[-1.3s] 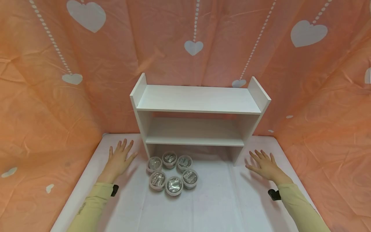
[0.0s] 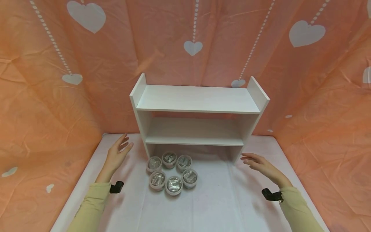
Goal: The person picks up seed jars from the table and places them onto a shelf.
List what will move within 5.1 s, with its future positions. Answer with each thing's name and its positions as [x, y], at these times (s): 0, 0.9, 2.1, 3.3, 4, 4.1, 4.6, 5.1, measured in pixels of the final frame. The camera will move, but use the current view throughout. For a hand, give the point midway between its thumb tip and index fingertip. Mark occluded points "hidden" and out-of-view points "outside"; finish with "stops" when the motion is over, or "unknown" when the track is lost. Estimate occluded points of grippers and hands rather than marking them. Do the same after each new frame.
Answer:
left hand: [127, 138] [131, 133] [140, 126] stops
right hand: [242, 159] [225, 156] [202, 166] [192, 175] [190, 178] [190, 178] [189, 178] [192, 177]

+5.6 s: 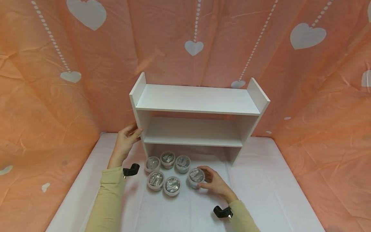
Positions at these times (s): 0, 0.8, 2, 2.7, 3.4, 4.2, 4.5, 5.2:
clear plastic seed jar: [197, 178] [201, 171] [195, 153] [183, 142] [174, 129] [174, 104] [172, 98] [168, 94]
right hand: [195, 177] [200, 169] [195, 152] [182, 140] [173, 127] [172, 99] [171, 92] [167, 87]

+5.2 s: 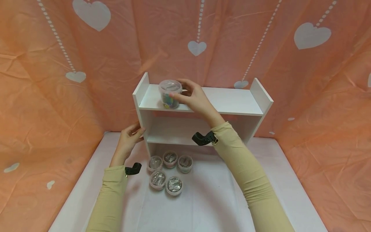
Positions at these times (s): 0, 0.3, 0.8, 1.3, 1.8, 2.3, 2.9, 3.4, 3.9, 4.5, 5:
clear plastic seed jar: [170, 93] [168, 93] [168, 92] [164, 91] [160, 91] stops
right hand: [170, 87] [169, 86] [171, 86] [167, 86] [163, 85] [166, 83] [182, 82] [191, 83] [195, 89] [203, 99] [203, 109]

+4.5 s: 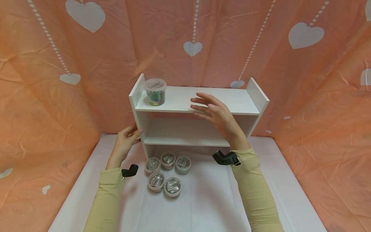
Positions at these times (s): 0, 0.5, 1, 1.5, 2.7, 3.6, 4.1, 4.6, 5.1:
right hand: [199, 99] [200, 110] [196, 122] [194, 133] [191, 150] [187, 155] [186, 155] [185, 160] [184, 163]

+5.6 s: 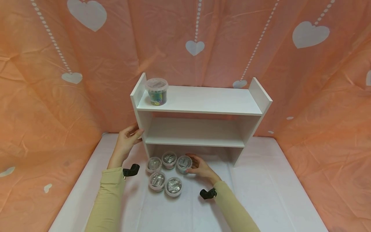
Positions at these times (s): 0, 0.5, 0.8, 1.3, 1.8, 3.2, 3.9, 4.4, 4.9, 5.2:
clear plastic seed jar: [184, 164] [184, 165] [185, 165] [188, 164] [191, 164] [199, 164] [200, 162] [199, 157] [197, 149] [195, 145]
right hand: [184, 163] [184, 164] [184, 164] [187, 164] [190, 163] [198, 163] [199, 161] [198, 156] [196, 147] [194, 143]

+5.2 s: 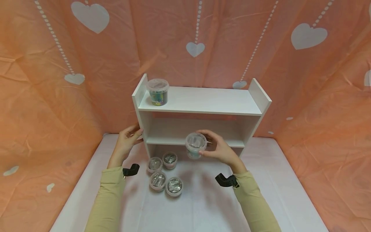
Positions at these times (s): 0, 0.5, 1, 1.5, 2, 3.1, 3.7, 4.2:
clear plastic seed jar: [196, 145] [194, 138] [192, 133] [191, 128] [192, 122] [197, 105] [196, 95] [194, 93]
right hand: [195, 143] [192, 136] [191, 131] [190, 126] [191, 119] [195, 100] [195, 89] [193, 88]

